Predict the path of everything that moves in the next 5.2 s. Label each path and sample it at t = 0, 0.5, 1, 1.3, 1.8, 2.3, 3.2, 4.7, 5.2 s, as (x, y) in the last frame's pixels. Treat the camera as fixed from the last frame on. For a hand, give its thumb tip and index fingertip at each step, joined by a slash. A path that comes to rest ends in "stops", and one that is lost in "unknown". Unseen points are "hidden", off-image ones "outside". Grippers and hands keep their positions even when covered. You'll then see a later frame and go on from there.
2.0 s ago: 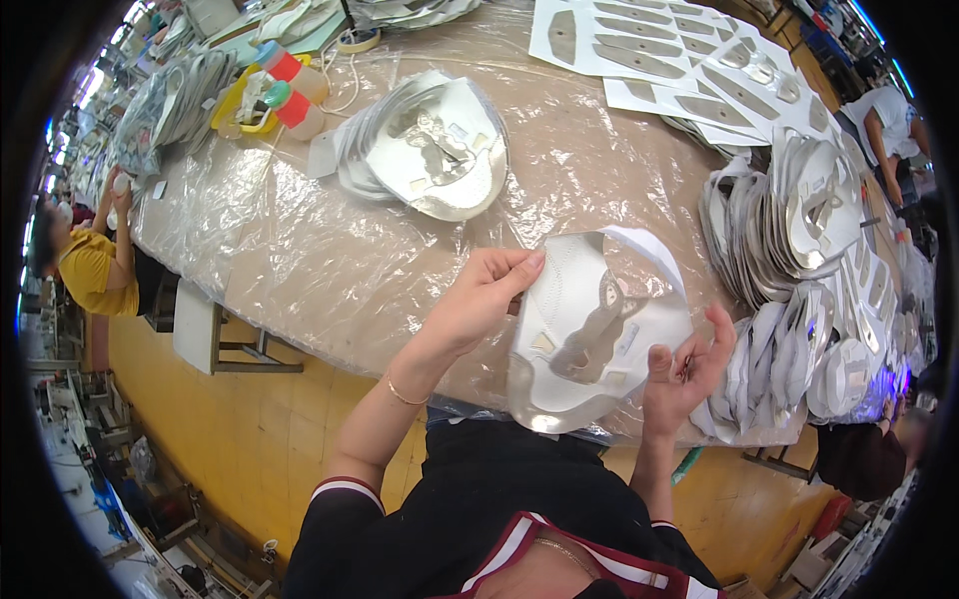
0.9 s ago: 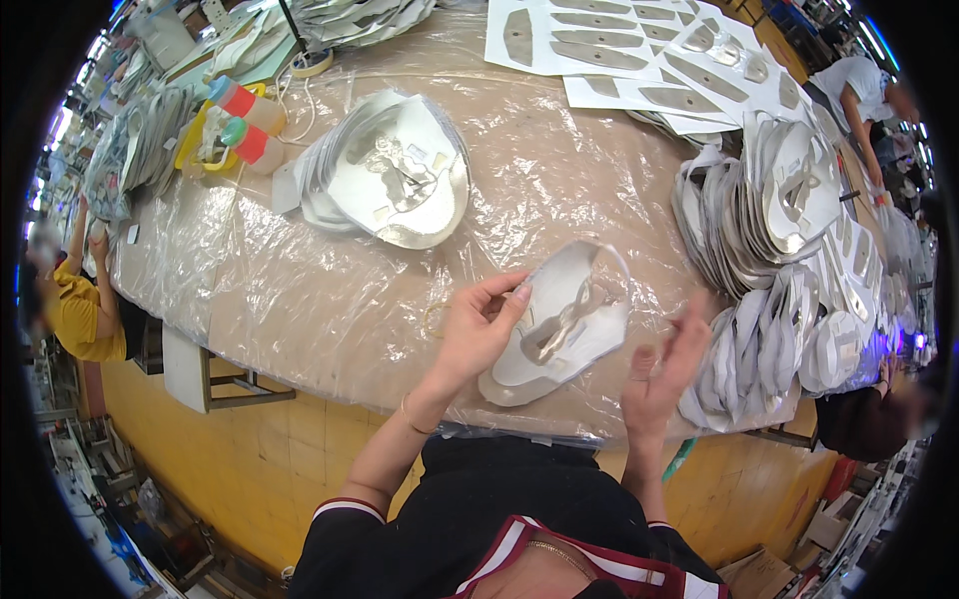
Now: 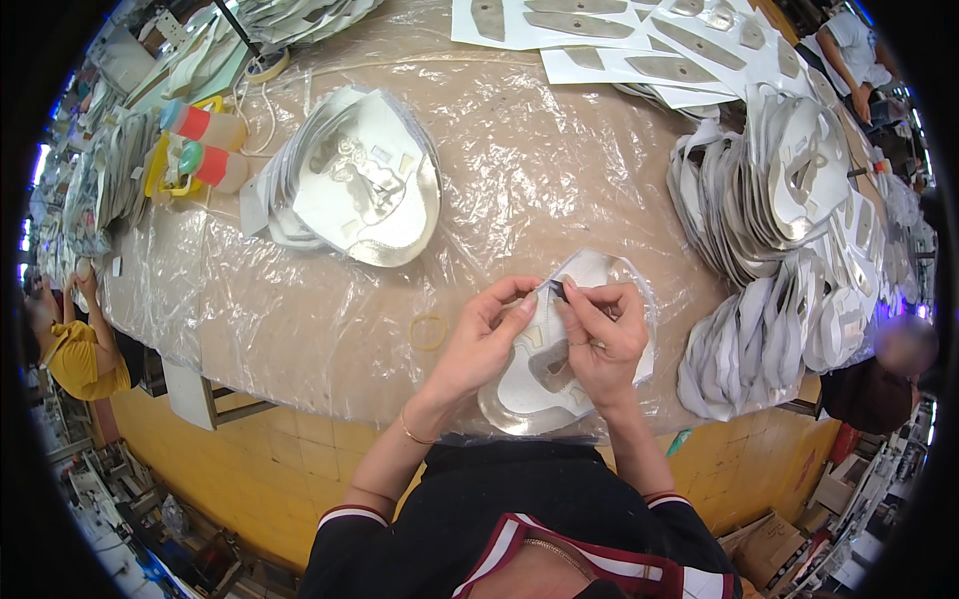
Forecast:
white and gold shoe upper: (551, 356) (549, 349) (547, 352) (561, 349) (671, 266) (911, 320) (836, 334) (826, 346) (826, 346)
white and gold shoe upper: (367, 178) (367, 178) (367, 178) (367, 178) (367, 178) (367, 178) (367, 181) (452, 419) (448, 419)
thread snips with dark red handles: (562, 292) (560, 290) (566, 289) (614, 281) (766, 354) (850, 404) hidden (582, 403) (590, 399)
left hand: (533, 299)/(546, 288) (534, 295)/(548, 285) (532, 296)/(551, 288) (522, 309)/(539, 299) (506, 316)/(513, 294) (440, 313)/(450, 303) (385, 245)/(405, 261) (424, 415)/(480, 324) (455, 370)/(474, 358)
right hand: (559, 306)/(566, 279) (564, 304)/(563, 278) (563, 304)/(566, 279) (611, 298)/(601, 271) (531, 362)/(581, 284) (840, 365)/(862, 361) (823, 348)/(835, 326) (539, 390)/(544, 345) (588, 417)/(583, 366)

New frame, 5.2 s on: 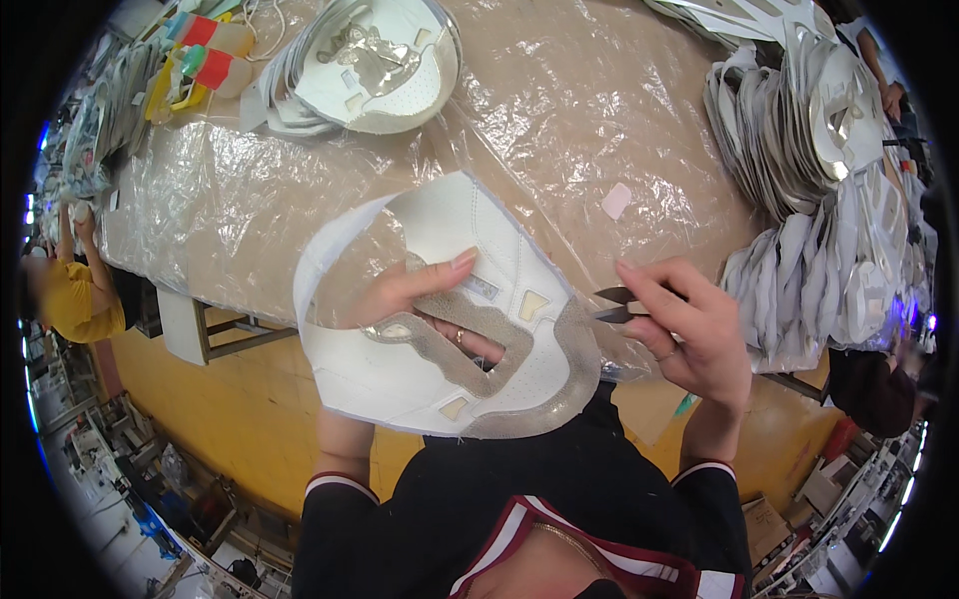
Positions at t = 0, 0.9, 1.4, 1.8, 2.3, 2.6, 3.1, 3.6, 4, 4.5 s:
white and gold shoe upper: (450, 314) (460, 315) (460, 319) (465, 317) (466, 322) (469, 324) (464, 293) (476, 289) (483, 275) (507, 253)
thread snips with dark red handles: (626, 305) (601, 295) (582, 310) (596, 304) (579, 304) (586, 292) (595, 269) (592, 245) (580, 233) (582, 216)
left hand: (462, 255)/(486, 253) (460, 251)/(497, 269) (461, 258)/(503, 264) (469, 252)/(509, 268) (480, 262)/(516, 266) (484, 260)/(515, 276) (470, 221)/(497, 227) (474, 224)/(510, 229) (494, 214)/(503, 209) (341, 222)/(327, 193)
right hand: (622, 331)/(619, 261) (608, 314)/(606, 275) (589, 322)/(564, 289) (594, 311)/(580, 281) (579, 311)/(558, 280) (589, 290)/(572, 265) (595, 291)/(598, 245) (582, 261)/(596, 223) (572, 248)/(586, 217) (578, 232)/(591, 201)

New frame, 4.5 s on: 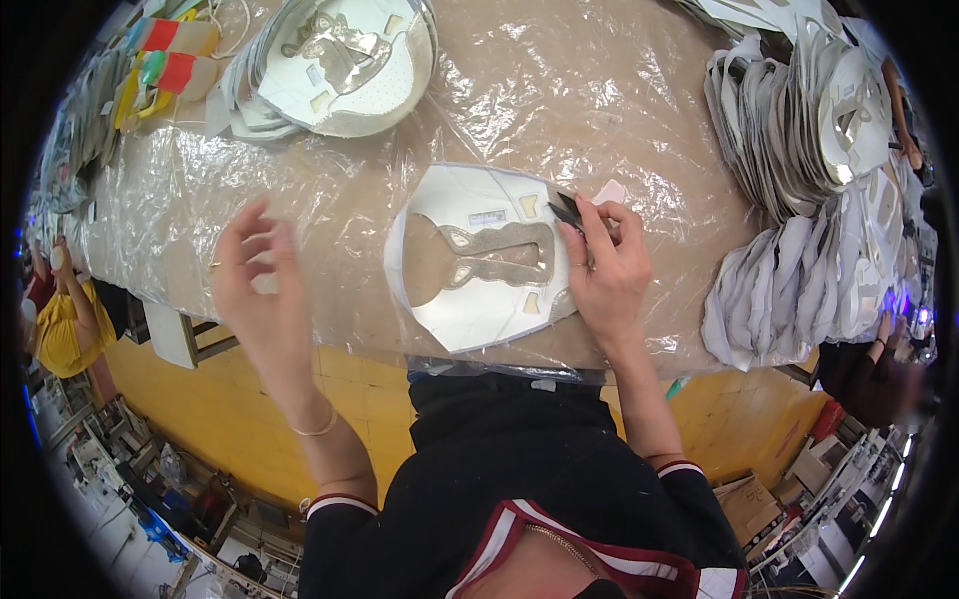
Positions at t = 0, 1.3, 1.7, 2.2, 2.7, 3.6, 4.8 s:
white and gold shoe upper: (491, 258) (483, 248) (485, 250) (492, 256) (493, 254) (506, 274) (540, 347)
thread snips with dark red handles: (571, 214) (571, 213) (573, 217) (557, 227) (557, 228) (629, 253) (642, 322)
left hand: (313, 234)/(297, 203) (536, 215)/(532, 205) (535, 217)/(531, 209) (529, 221)/(528, 213) (529, 218)/(527, 211) (548, 211)/(534, 186) (547, 329)/(557, 212)
right hand: (567, 231)/(581, 199) (571, 237)/(581, 206) (574, 237)/(581, 213) (560, 247)/(568, 220) (559, 248)/(568, 223) (599, 238)/(604, 235) (573, 342)/(589, 259)

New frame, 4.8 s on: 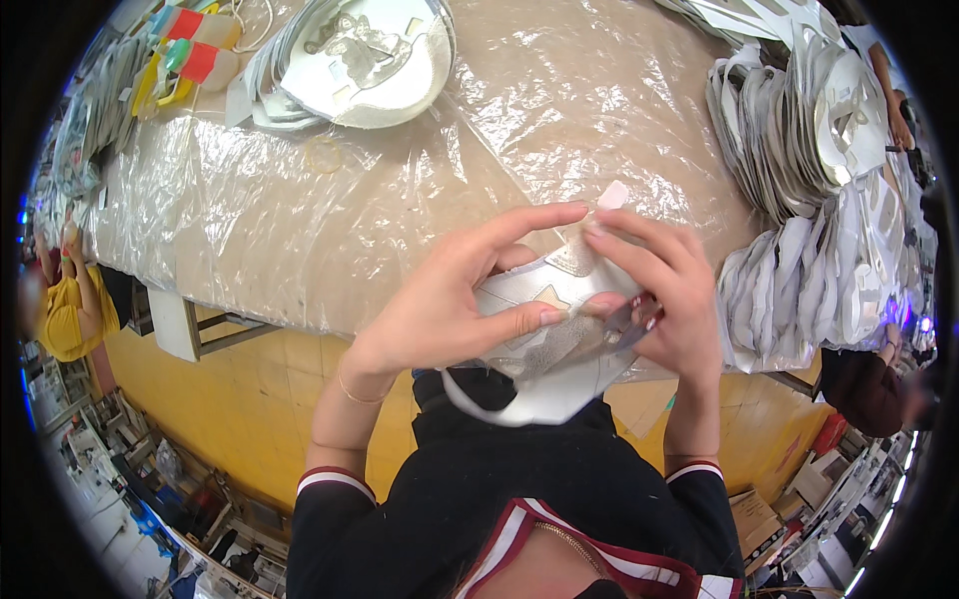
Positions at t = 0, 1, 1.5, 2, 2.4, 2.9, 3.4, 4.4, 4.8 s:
white and gold shoe upper: (547, 332) (553, 345) (548, 342) (540, 319) (541, 322) (564, 303) (561, 236) (585, 222) (588, 212)
thread snips with dark red handles: (646, 310) (597, 324) (588, 310) (630, 255) (589, 262) (610, 231) (733, 205) (686, 171) (726, 189)
left hand: (554, 315)/(565, 202) (539, 349)/(556, 319) (545, 342)/(563, 279) (525, 305)/(547, 258) (540, 306)/(562, 273) (538, 304)/(573, 249) (477, 202)/(515, 175) (550, 122)/(557, 119) (539, 136)/(552, 135)
right hand: (579, 330)/(594, 248) (596, 357)/(592, 305) (595, 316)/(593, 287) (594, 277)/(616, 223) (577, 281)/(583, 243) (603, 250)/(614, 219) (701, 195)/(710, 161) (650, 170)/(633, 154) (685, 184)/(673, 172)

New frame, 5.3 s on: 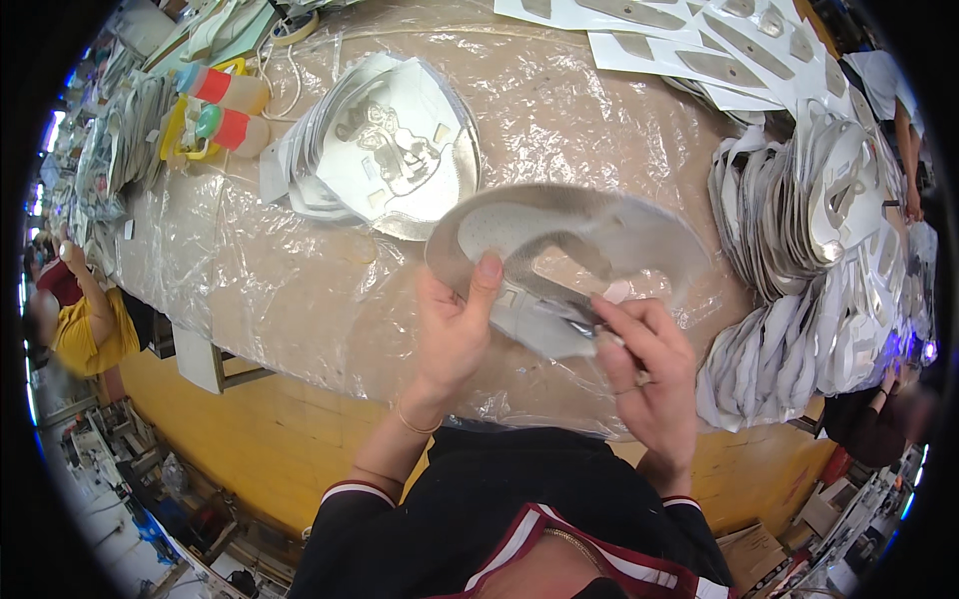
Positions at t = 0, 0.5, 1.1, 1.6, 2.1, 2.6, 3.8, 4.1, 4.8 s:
white and gold shoe upper: (562, 270) (569, 303) (574, 298) (577, 294) (563, 299) (564, 333) (559, 349) (632, 260) (575, 281)
thread snips with dark red handles: (590, 323) (592, 314) (578, 316) (601, 302) (581, 304) (653, 285) (675, 354) (621, 389) (604, 324)
left hand: (493, 254)/(500, 231) (527, 289)/(528, 269) (524, 282)/(533, 268) (522, 280)/(533, 267) (506, 293)/(534, 280) (471, 263)/(557, 268) (520, 286)/(528, 289) (467, 305)/(503, 286) (544, 304)/(536, 270)
right hand: (605, 339)/(609, 298) (593, 328)/(587, 308) (581, 328)/(575, 304) (606, 319)/(608, 297) (592, 324)/(598, 301) (625, 290)/(620, 285) (643, 338)/(654, 324) (624, 367)/(634, 351) (591, 344)/(610, 303)

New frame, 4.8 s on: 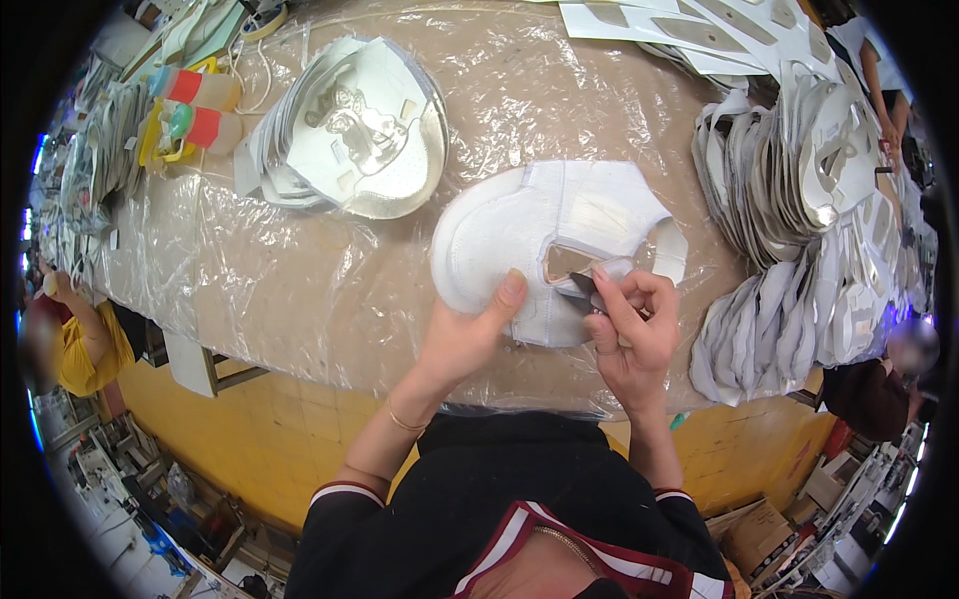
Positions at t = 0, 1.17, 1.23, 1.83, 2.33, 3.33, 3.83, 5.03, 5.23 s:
white and gold shoe upper: (554, 252) (560, 284) (559, 284) (557, 283) (550, 293) (566, 256) (545, 283) (532, 226) (540, 227)
thread snips with dark red handles: (587, 295) (597, 287) (597, 286) (595, 285) (640, 288) (726, 295) (683, 279) (607, 334) (604, 333)
left hand: (521, 276)/(513, 243) (543, 303)/(530, 256) (542, 306)/(529, 259) (529, 299)/(532, 259) (517, 287)/(524, 255) (462, 241)/(478, 192) (495, 268)/(518, 239) (520, 284)/(527, 252) (532, 299)/(539, 265)
right hand: (575, 318)/(592, 272) (591, 307)/(605, 269) (591, 308)/(603, 270) (592, 306)/(603, 269) (655, 300)/(662, 263) (675, 279)/(666, 262) (648, 268)/(656, 245) (575, 352)/(600, 293) (578, 346)/(602, 294)

